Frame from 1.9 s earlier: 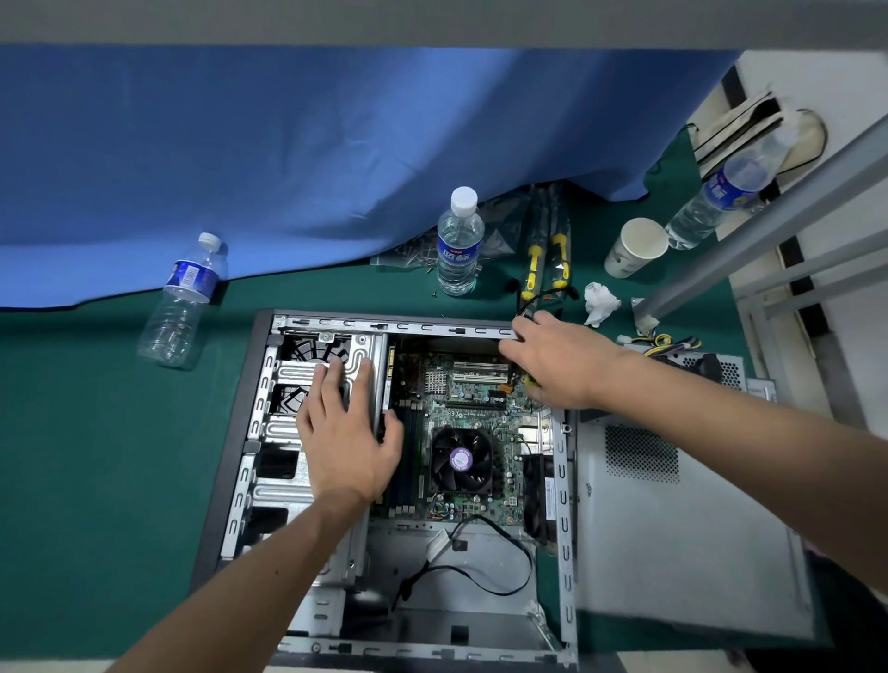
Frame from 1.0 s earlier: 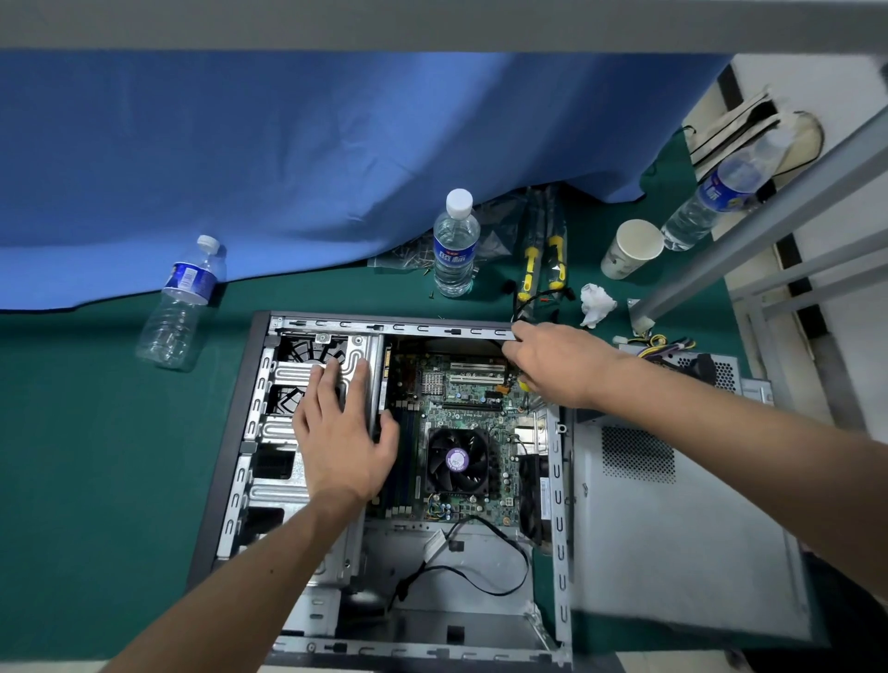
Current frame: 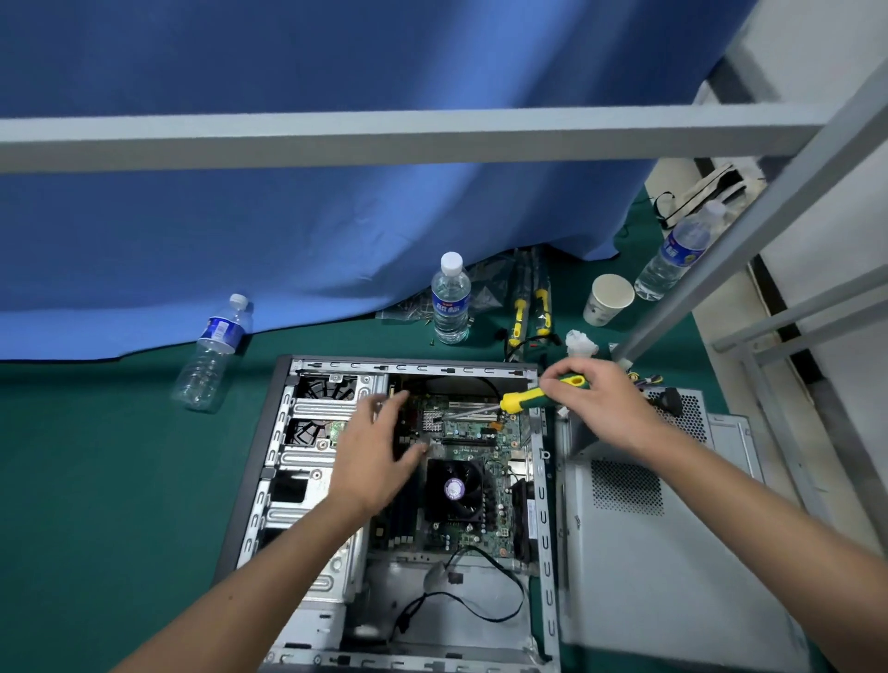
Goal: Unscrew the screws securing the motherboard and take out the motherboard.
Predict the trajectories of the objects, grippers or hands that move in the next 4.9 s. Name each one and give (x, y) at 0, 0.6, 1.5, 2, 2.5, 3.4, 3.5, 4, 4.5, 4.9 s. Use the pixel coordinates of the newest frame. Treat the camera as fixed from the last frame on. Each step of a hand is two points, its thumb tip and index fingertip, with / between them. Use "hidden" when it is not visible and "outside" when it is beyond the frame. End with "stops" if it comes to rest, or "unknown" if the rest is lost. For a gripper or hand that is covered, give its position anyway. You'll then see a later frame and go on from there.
green and yellow screwdriver: (518, 401) (520, 444) (496, 535) (593, 510) (557, 508) (535, 521) (528, 532) (513, 551) hidden hidden
black SATA cable: (518, 584) (518, 584) (518, 584) (518, 584) (518, 584) (519, 590) (504, 604) (462, 599) (484, 599) (484, 599)
left hand: (428, 440)/(404, 391) (406, 427)/(418, 445) (477, 504)/(479, 570) (406, 503)/(371, 458) (387, 515)/(361, 458) (487, 629)/(495, 613) (469, 622)/(471, 613) (404, 591)/(413, 574) (375, 538)/(362, 475) (371, 538)/(356, 479)
right hand: (538, 381)/(537, 385) (548, 465)/(531, 474) (482, 542)/(491, 560) (575, 527)/(584, 550) (558, 529)/(553, 533) (547, 539)/(546, 517) (541, 544)/(539, 523) (506, 533)/(512, 532) (498, 533)/(506, 527) (499, 530)/(511, 528)

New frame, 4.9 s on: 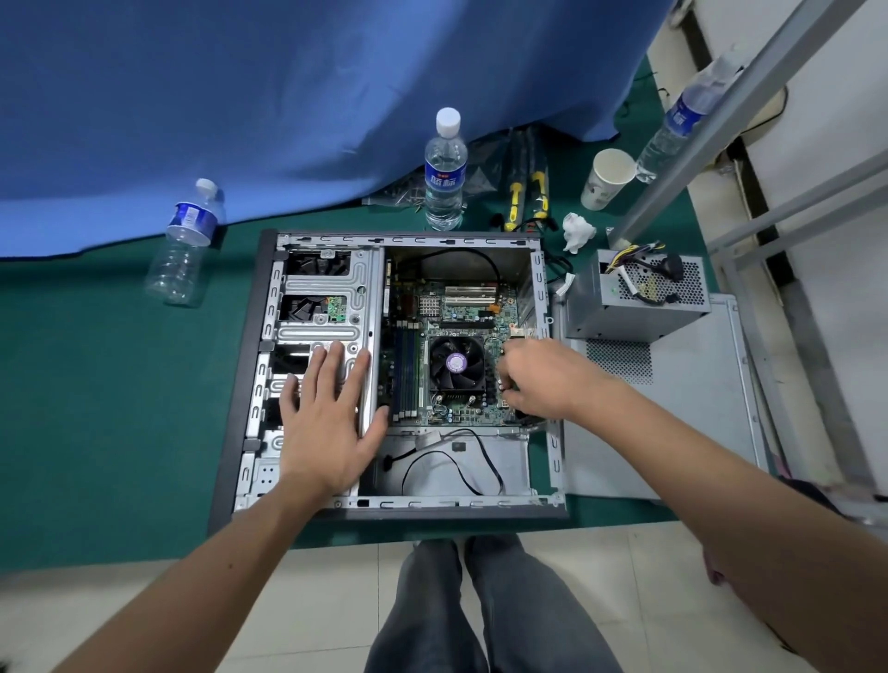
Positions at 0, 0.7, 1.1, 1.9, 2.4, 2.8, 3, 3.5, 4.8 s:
right hand: (507, 389)/(518, 387) (512, 392)/(512, 410) (525, 405)/(516, 418) (503, 407)/(501, 387) (498, 391)/(499, 363) (492, 395)/(491, 370) (513, 389)/(486, 382) (491, 406)/(490, 376) (486, 404)/(487, 369)

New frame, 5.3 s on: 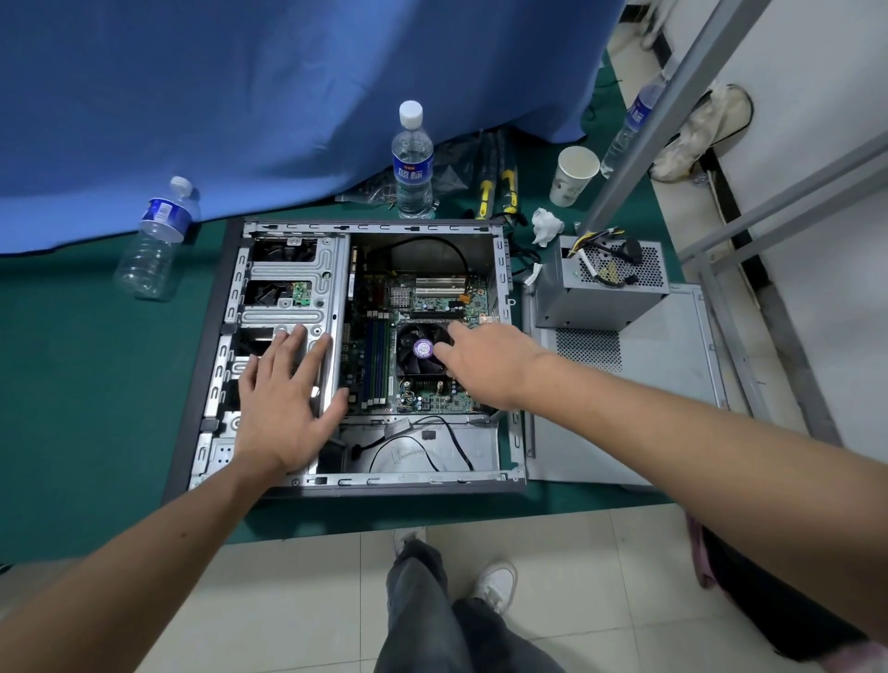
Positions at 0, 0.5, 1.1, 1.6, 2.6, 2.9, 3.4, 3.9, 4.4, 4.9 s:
green and yellow screwdriver: hidden hidden hidden hidden (473, 381) (477, 374) (485, 342) (507, 354) (537, 335) (505, 339)
left hand: (340, 387)/(322, 338) (340, 386)/(322, 337) (340, 387)/(322, 337) (341, 386)/(322, 336) (340, 388)/(322, 338) (341, 387)/(322, 337) (375, 388)/(353, 322) (408, 367)/(414, 361) (484, 390)/(457, 410) (479, 369)/(458, 387)
right hand: (462, 362)/(444, 351) (480, 357)/(445, 347) (461, 373)/(455, 348) (466, 361)/(446, 348) (463, 363)/(467, 357) (477, 355)/(480, 363) (512, 315)/(505, 324) (542, 331)/(531, 335) (491, 376)/(494, 370) (480, 366)/(486, 375)

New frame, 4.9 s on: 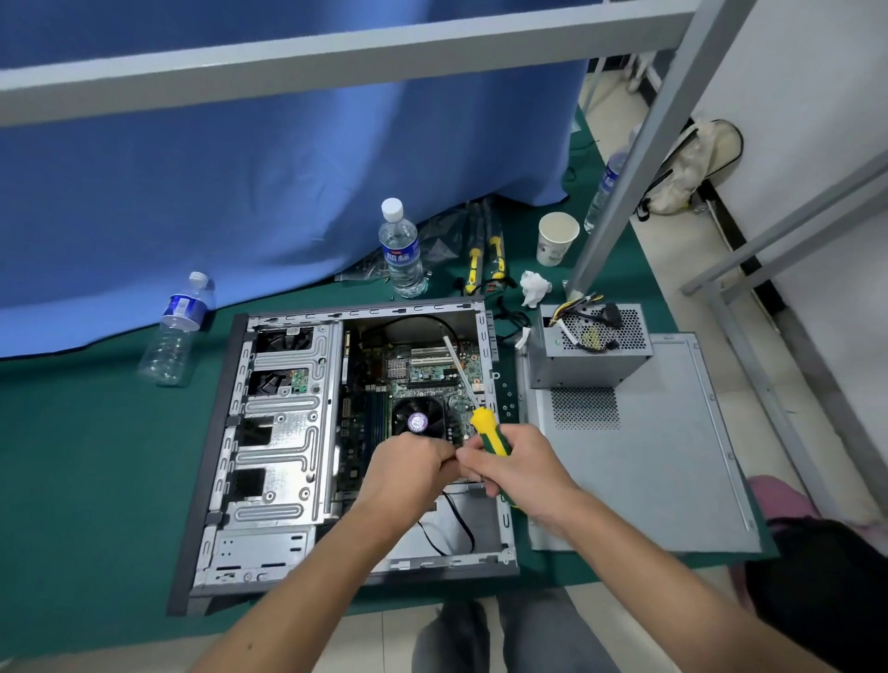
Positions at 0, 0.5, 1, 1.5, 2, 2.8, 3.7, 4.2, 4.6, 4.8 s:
green and yellow screwdriver: (484, 422) (538, 447) (538, 457) (452, 431) (418, 482) (414, 490) hidden hidden (366, 465) (369, 467)
left hand: (464, 449)/(446, 467) (348, 448)/(321, 399) (349, 452)/(320, 401) (325, 473)/(320, 428) stops
right hand: (461, 451)/(468, 458) (527, 466)/(526, 476) (522, 470)/(524, 480) (466, 462)/(460, 432) (418, 478)/(419, 467) (417, 488)/(419, 480) (351, 450)/(347, 450) (338, 441)/(354, 433) (358, 462)/(350, 437) (349, 441)/(360, 422)

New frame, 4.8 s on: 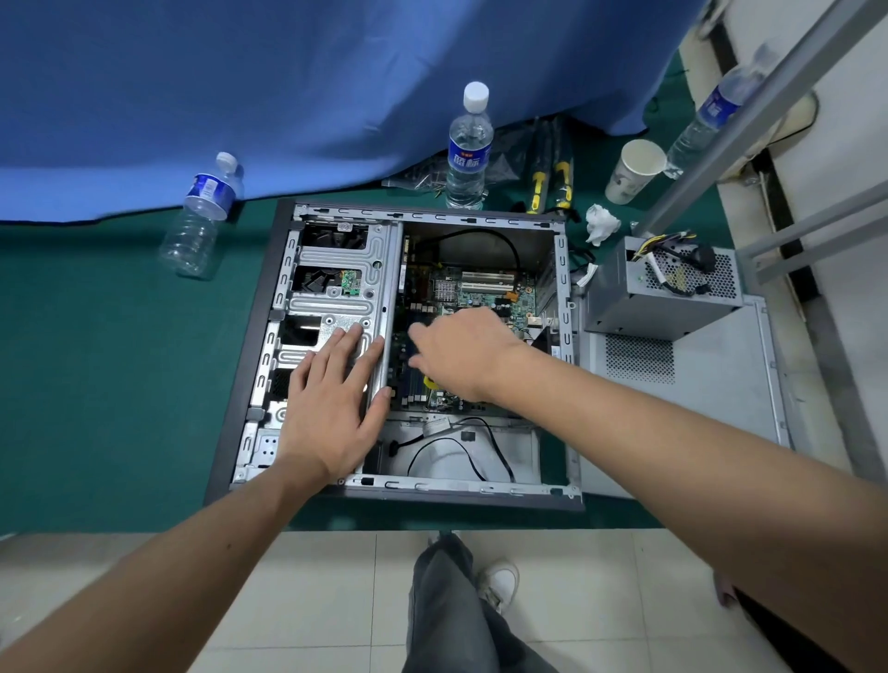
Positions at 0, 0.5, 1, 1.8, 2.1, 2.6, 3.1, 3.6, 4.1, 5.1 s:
left hand: (382, 384)/(373, 338) (383, 385)/(374, 339) (382, 385)/(374, 340) (383, 385)/(374, 339) (385, 385)/(377, 335) (347, 445)/(381, 340) (351, 460)/(377, 343) (348, 459)/(377, 344) (355, 460)/(376, 345) (347, 458)/(372, 345)
right hand: (412, 352)/(422, 334) (433, 364)/(408, 353) (421, 378)/(400, 346) (423, 384)/(419, 350) (443, 381)/(421, 355) (419, 388)/(430, 350) (440, 370)/(423, 351) (434, 383)/(418, 354) (432, 368)/(427, 346) (432, 369)/(431, 345)

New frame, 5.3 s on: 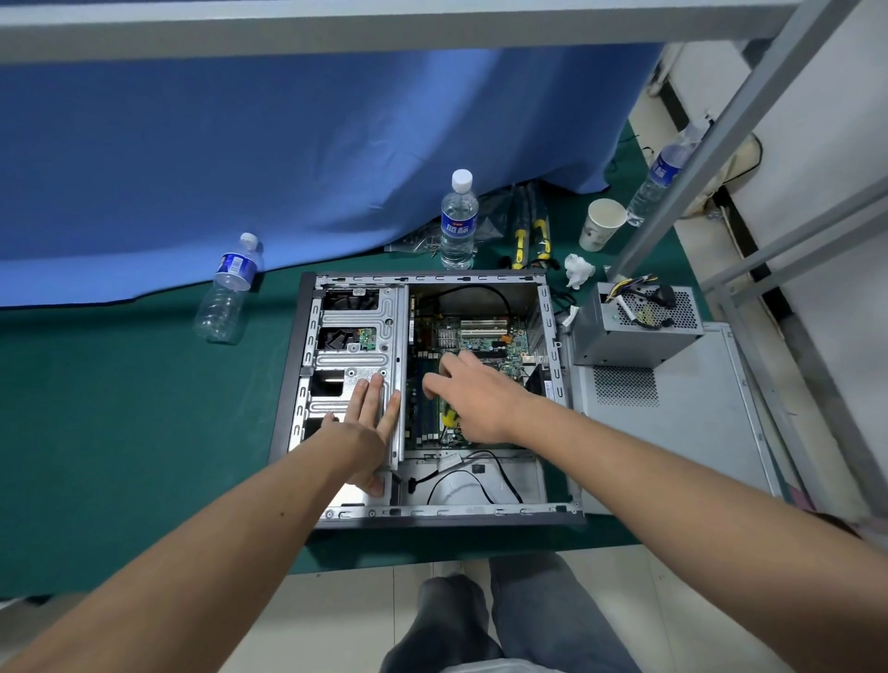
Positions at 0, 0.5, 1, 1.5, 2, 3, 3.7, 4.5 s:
green and yellow screwdriver: (450, 418) (449, 419) (449, 421) (449, 416) (461, 418) (477, 428) (508, 415) (534, 404)
small metal screw: hidden hidden hidden hidden hidden hidden (444, 427) (458, 409)
left hand: (372, 493)/(390, 392) (371, 492)/(389, 393) (373, 488)/(386, 392) (374, 491)/(388, 392) (370, 493)/(391, 392) (369, 492)/(392, 392) (412, 463)/(402, 374) (448, 412)/(458, 403)
right hand: (460, 411)/(435, 391) (439, 410)/(440, 386) (455, 412)/(439, 396) (452, 417)/(434, 398) (464, 405)/(463, 403) (476, 419)/(477, 409) (528, 402)/(521, 401) (564, 394)/(556, 390)

